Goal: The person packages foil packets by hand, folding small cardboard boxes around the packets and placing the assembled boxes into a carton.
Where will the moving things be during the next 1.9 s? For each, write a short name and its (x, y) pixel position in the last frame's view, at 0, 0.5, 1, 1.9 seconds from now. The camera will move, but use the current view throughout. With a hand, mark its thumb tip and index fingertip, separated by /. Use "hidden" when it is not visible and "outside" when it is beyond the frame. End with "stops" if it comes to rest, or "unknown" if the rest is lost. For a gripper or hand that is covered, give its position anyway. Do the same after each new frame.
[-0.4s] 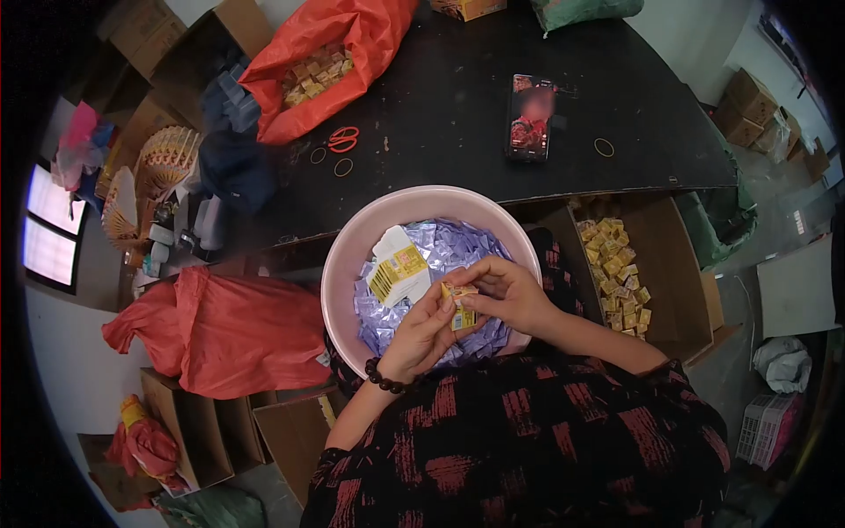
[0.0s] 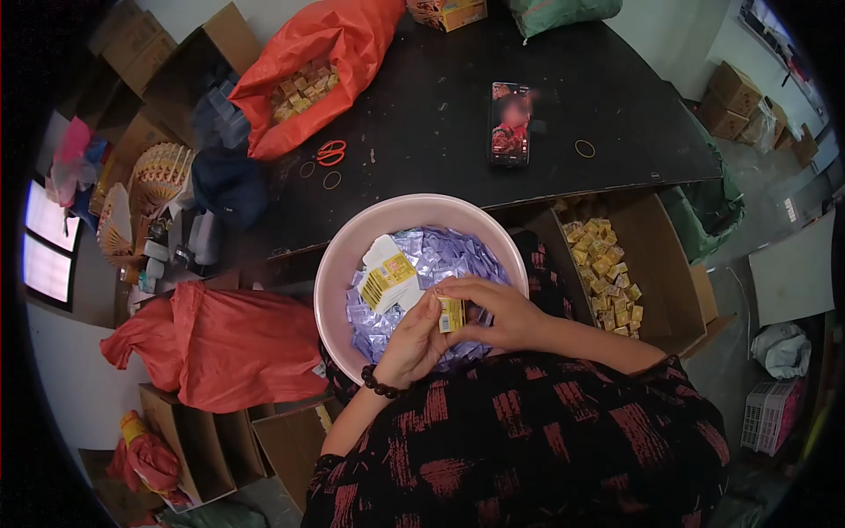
left hand: (436, 299)/(456, 280) outside outside (378, 307)/(373, 290)
right hand: (457, 331)/(447, 295) (675, 406)/(667, 366) unknown

